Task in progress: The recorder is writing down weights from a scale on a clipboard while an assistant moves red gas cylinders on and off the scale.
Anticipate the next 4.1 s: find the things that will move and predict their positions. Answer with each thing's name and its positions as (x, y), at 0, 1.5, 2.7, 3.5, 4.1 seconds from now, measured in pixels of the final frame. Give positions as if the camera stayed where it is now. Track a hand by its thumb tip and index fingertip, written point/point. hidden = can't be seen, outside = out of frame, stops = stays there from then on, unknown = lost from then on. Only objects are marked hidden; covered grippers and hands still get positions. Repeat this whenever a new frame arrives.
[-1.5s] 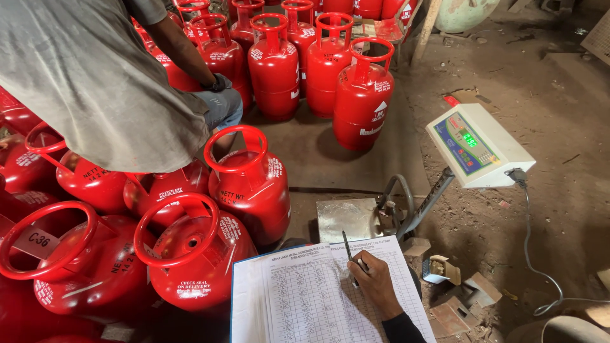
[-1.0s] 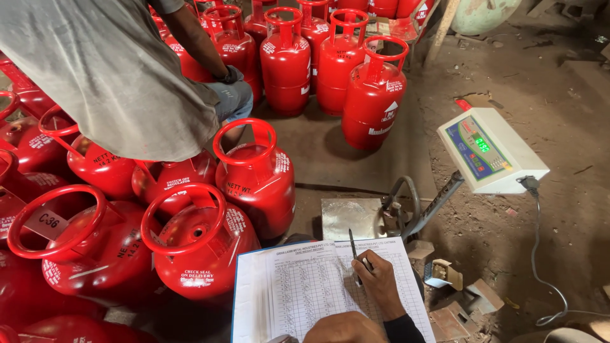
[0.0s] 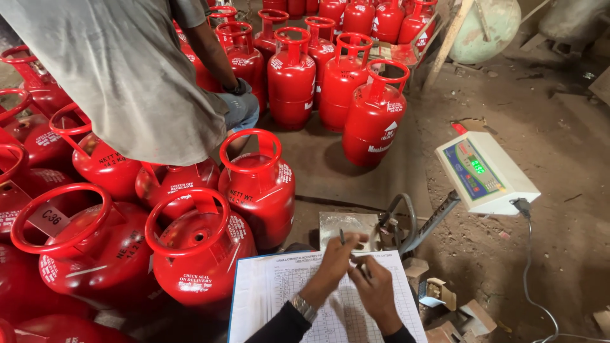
black pen: (356, 261) (355, 223) stops
left hand: (354, 234)/(364, 237) (349, 213)/(351, 226) stops
right hand: (352, 266)/(354, 269) (353, 223)/(350, 225) stops

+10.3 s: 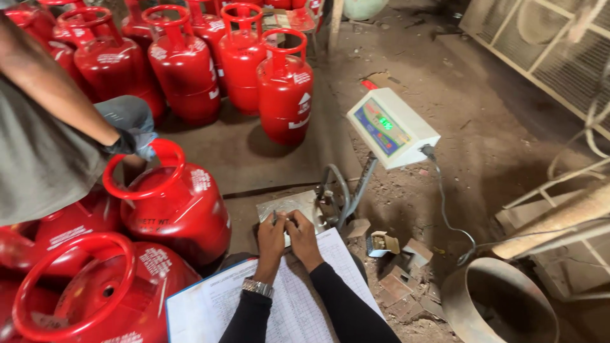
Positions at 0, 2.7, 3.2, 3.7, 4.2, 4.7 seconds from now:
black pen: (290, 220) hidden hidden hidden (296, 229) (297, 232)
dark-framed eyeglasses: hidden (251, 286) (268, 226) (276, 201) (246, 228) (258, 225)
left hand: (282, 213)/(287, 217) (263, 292)/(264, 266) (253, 241)/(252, 224) (285, 203)/(280, 199) (261, 230)/(258, 232) (267, 234)/(264, 237)

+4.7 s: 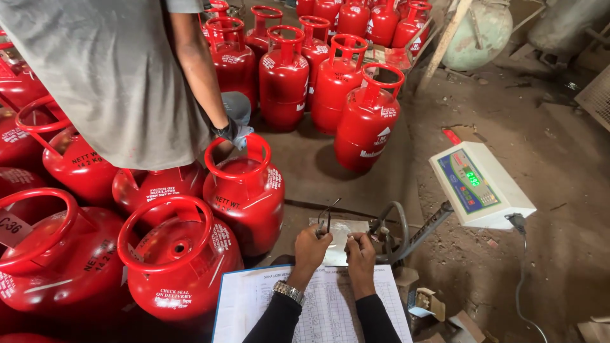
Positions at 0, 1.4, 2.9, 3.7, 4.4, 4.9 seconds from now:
dark-framed eyeglasses: (324, 223) (331, 227) stops

